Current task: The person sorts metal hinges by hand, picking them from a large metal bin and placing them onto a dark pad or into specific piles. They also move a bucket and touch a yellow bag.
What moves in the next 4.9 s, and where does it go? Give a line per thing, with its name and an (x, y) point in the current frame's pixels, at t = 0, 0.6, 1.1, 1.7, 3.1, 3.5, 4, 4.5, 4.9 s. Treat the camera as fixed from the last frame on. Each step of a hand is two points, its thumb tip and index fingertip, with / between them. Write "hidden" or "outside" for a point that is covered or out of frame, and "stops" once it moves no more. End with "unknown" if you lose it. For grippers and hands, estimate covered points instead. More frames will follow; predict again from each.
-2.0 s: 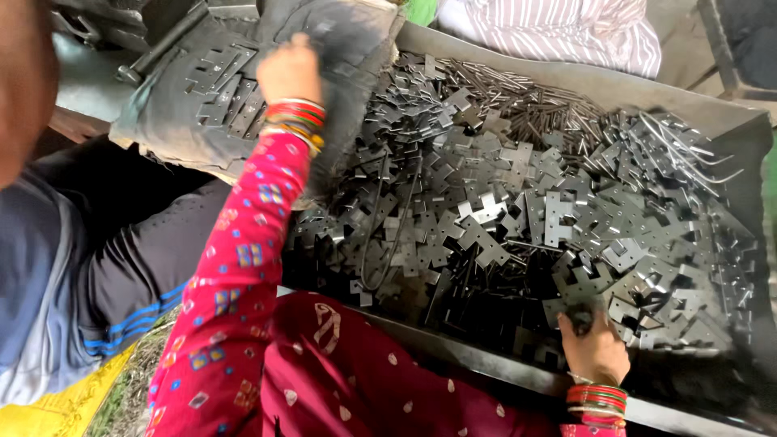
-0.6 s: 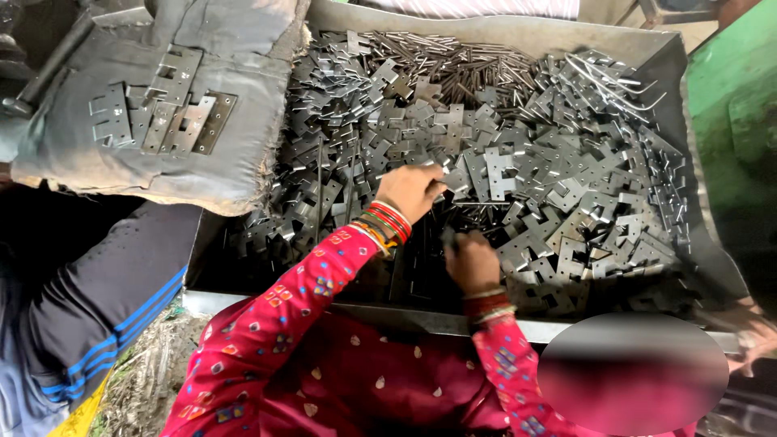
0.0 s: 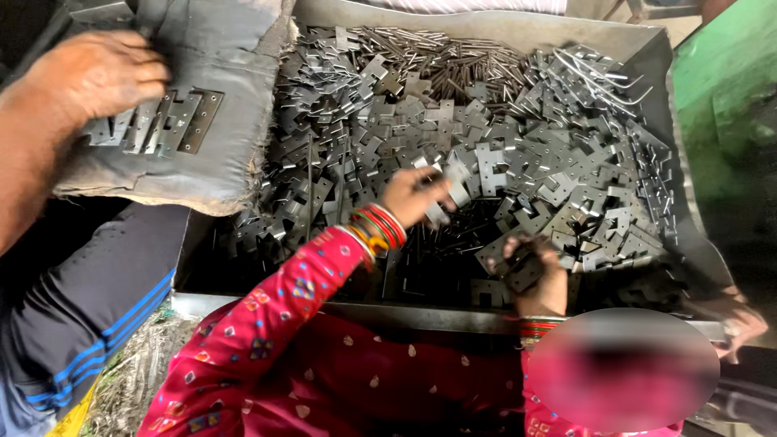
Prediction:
steel hinge leaf: (522, 265) (262, 61) (167, 64) stops
steel hinge leaf: (444, 192) (255, 62) (146, 65) stops
steel hinge leaf: hidden (502, 261) (503, 259) (566, 273) (500, 255) (153, 25) hidden hidden hidden
steel hinge leaf: hidden (419, 185) (419, 185) (425, 178) (443, 182) (139, 30) hidden hidden hidden
steel hinge leaf: hidden hidden hidden hidden hidden (520, 262) (528, 257) (554, 280) (428, 250)
left hand: (443, 187)/(448, 181) (288, 88)/(287, 82) (319, 85)/(309, 64) (409, 179)/(405, 170) (428, 192)/(432, 178) (153, 40)/(151, 38) (397, 127)/(383, 126) (399, 193)/(403, 178) (420, 185)/(416, 178)
right hand: (541, 238)/(525, 234) (511, 243)/(536, 231) (513, 255)/(530, 246) (608, 260)/(564, 240) (488, 254)/(507, 246) (498, 271)/(533, 259) (507, 253)/(522, 249) (604, 259)/(540, 241) (425, 265)/(427, 245)

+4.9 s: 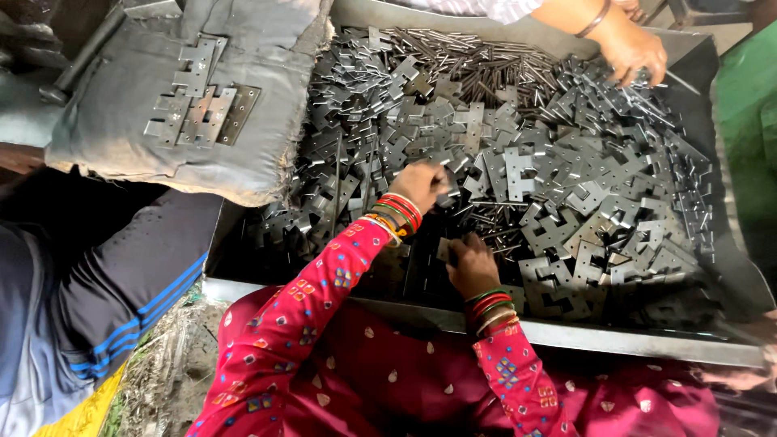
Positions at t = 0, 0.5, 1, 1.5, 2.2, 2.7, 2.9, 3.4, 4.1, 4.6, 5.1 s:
steel hinge leaf: (452, 250) (546, 263) (490, 249) (306, 90) (291, 89) (243, 115) stops
steel hinge leaf: (447, 185) (447, 154) (482, 241) (299, 93) (282, 93) (222, 112) stops
steel hinge leaf: hidden hidden hidden (541, 268) (606, 252) (633, 280) (638, 283) (482, 245) (474, 239) (546, 255) (521, 242)
steel hinge leaf: hidden hidden hidden hidden hidden hidden hidden (444, 245) (444, 194) (454, 192) (459, 172)
left hand: (447, 184)/(443, 178) (460, 163)/(453, 130) (473, 244)/(473, 223) (301, 110)/(303, 91) (280, 109)/(287, 96) (366, 137)/(346, 117) (429, 223)/(426, 223) (436, 250)/(437, 239) (449, 185)/(447, 175) (452, 181)/(461, 178) (447, 195)/(440, 187)
right hand: (448, 264)/(452, 244) (558, 243)/(554, 242) (509, 229)/(477, 227) (525, 265)/(556, 256) (632, 268)/(633, 259) (654, 296)/(654, 284) (645, 280)/(645, 265) (478, 252)/(482, 240) (480, 245)/(480, 240) (571, 232)/(558, 231) (507, 240)/(517, 227)

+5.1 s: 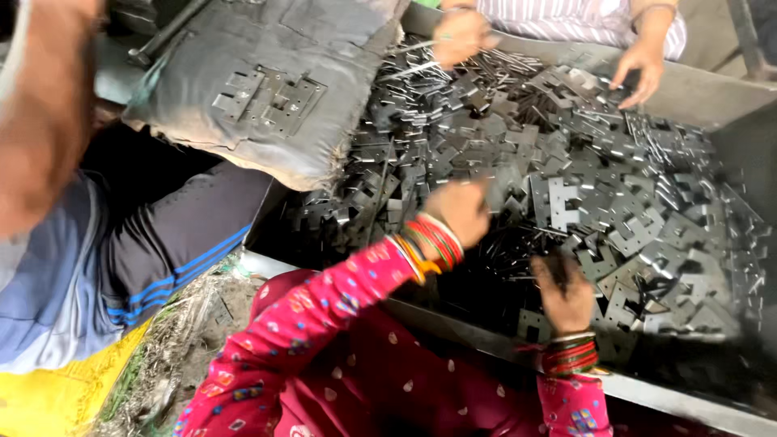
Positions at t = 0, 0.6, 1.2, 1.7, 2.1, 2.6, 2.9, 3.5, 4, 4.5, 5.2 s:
steel hinge leaf: (554, 267) (316, 59) (316, 59) (316, 59) hidden hidden hidden hidden hidden hidden hidden
steel hinge leaf: (500, 188) (299, 60) (299, 60) (299, 60) hidden hidden hidden hidden hidden hidden hidden
steel hinge leaf: hidden (579, 256) (621, 309) (520, 262) (581, 308) (548, 274) (281, 79) hidden hidden hidden hidden
steel hinge leaf: hidden hidden (441, 194) (499, 201) (493, 193) (448, 142) (265, 85) hidden hidden hidden hidden
steel hinge leaf: hidden hidden hidden hidden hidden hidden (574, 276) (655, 284) (572, 263) (544, 253) (525, 273)
steel hinge leaf: hidden hidden hidden hidden hidden hidden hidden (438, 218) (476, 213) (493, 195) (514, 238)
left hand: (483, 209)/(477, 200) (370, 63)/(360, 34) (448, 228)/(445, 229) (499, 197)/(496, 200) (488, 198)/(495, 180) (436, 183)/(442, 166) (278, 92)/(275, 83) (449, 252)/(447, 248) (473, 218)/(471, 212) (483, 193)/(481, 176) (494, 253)/(494, 239)
right hand: (537, 262)/(549, 251) (563, 264)/(580, 255) (664, 299)/(650, 296) (527, 278)/(527, 267) (598, 286)/(587, 270) (531, 274)/(559, 263) (552, 283)/(575, 272) (667, 301)/(662, 279) (563, 268)/(558, 255) (537, 256)/(544, 245) (543, 265)/(515, 255)

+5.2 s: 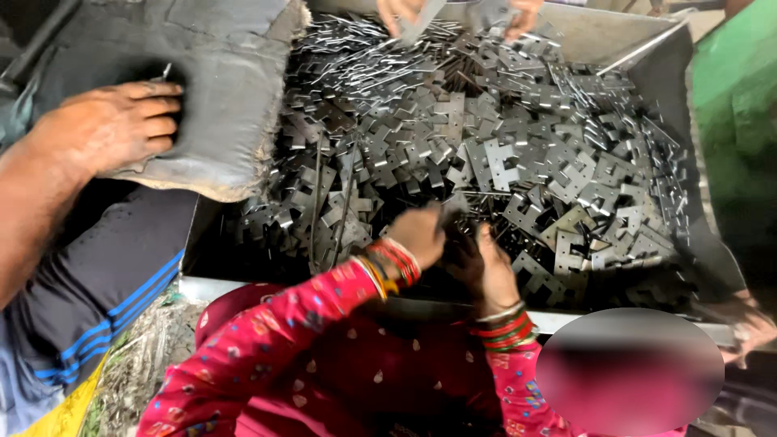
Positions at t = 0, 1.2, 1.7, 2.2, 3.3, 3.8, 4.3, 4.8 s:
steel hinge leaf: (467, 249) (218, 93) (218, 93) (218, 93) hidden hidden hidden hidden
steel hinge leaf: (452, 216) (200, 96) (200, 96) (200, 96) hidden hidden hidden hidden
steel hinge leaf: hidden (642, 254) (476, 245) (534, 265) (167, 123) (212, 108) stops
steel hinge leaf: hidden hidden (389, 241) (455, 174) (153, 122) (194, 104) stops
steel hinge leaf: hidden hidden hidden hidden hidden (591, 254) (491, 245) (544, 241)
steel hinge leaf: hidden hidden hidden hidden hidden (359, 209) (405, 200) (419, 188)
left hand: (444, 231)/(442, 217) (422, 240)/(425, 232) (429, 255)/(425, 248) (426, 193)/(437, 155) (284, 107)/(258, 68) (384, 231)/(377, 226) (404, 223)/(400, 213) (428, 180)/(418, 171)
right hand: (491, 235)/(465, 230) (658, 271)/(642, 257) (471, 254)/(487, 251) (548, 242)/(533, 229) (486, 281)/(490, 273) (620, 261)/(615, 257) (474, 247)/(481, 235) (522, 235)/(525, 233)

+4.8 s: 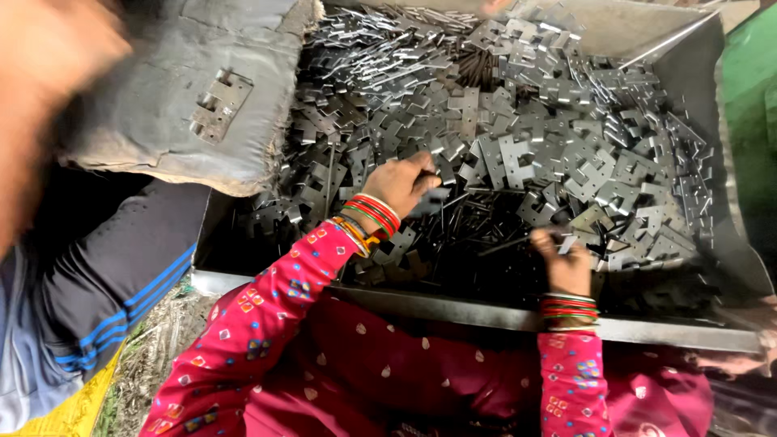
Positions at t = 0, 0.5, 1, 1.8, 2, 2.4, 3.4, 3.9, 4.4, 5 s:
steel hinge leaf: (559, 240) (528, 270) (499, 245) (280, 71) (225, 88) (225, 102) hidden hidden hidden hidden
steel hinge leaf: (431, 185) (446, 148) (478, 230) (264, 73) (206, 90) (203, 102) hidden hidden hidden hidden
steel hinge leaf: hidden hidden hidden (583, 231) (583, 232) (571, 244) (483, 212) (495, 240) (250, 42) (202, 106)
steel hinge leaf: hidden hidden hidden hidden hidden hidden (428, 155) (479, 238) (241, 46) (182, 105)
left hand: (440, 177)/(430, 167) (434, 167)/(432, 140) (467, 242)/(465, 234) (264, 90)/(264, 90) (234, 97)/(217, 80) (418, 221)/(415, 223) (412, 158)/(415, 128) (490, 264)/(476, 225) (235, 87)/(226, 68) (423, 241)/(411, 231)
right hand: (536, 234)/(540, 232) (534, 252)/(523, 236) (499, 253)/(498, 236) (565, 252)/(591, 255) (563, 251)/(587, 253) (588, 255)/(581, 241) (465, 212)/(472, 208) (517, 222)/(488, 219) (559, 247)/(583, 234) (607, 233)/(602, 211)

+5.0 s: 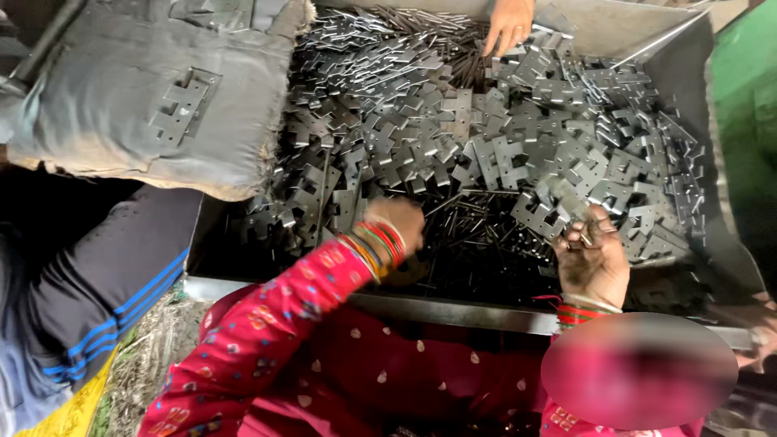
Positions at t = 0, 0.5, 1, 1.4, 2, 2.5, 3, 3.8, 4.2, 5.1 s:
steel hinge leaf: (578, 216) (499, 238) (468, 237) (535, 242) (488, 235) (125, 85) (141, 102) (141, 102) (141, 102) hidden
steel hinge leaf: hidden (446, 217) (432, 186) (420, 154) (439, 185) (108, 91) (119, 102) (119, 102) (119, 102) hidden
steel hinge leaf: hidden hidden hidden hidden hidden (514, 214) (538, 228) (442, 219) (442, 209) (487, 241)
steel hinge leaf: hidden hidden hidden hidden hidden hidden hidden (405, 187) (409, 191) (464, 209)
left hand: (418, 241)/(406, 231) (443, 240)/(435, 229) (438, 183)/(435, 151) (423, 147)/(425, 138) (427, 205)/(426, 198) (120, 92)/(114, 87) (405, 177)/(396, 173) (405, 182)/(400, 171) (414, 172)/(407, 164) (448, 225)/(451, 203)
right hand: (601, 230)/(596, 208) (482, 242)/(486, 231) (473, 250)/(474, 233) (537, 225)/(538, 221) (480, 232)/(482, 224) (506, 225)/(525, 219) (549, 231)/(535, 231) (443, 225)/(445, 210) (437, 218)/(438, 212) (497, 238)/(489, 228)

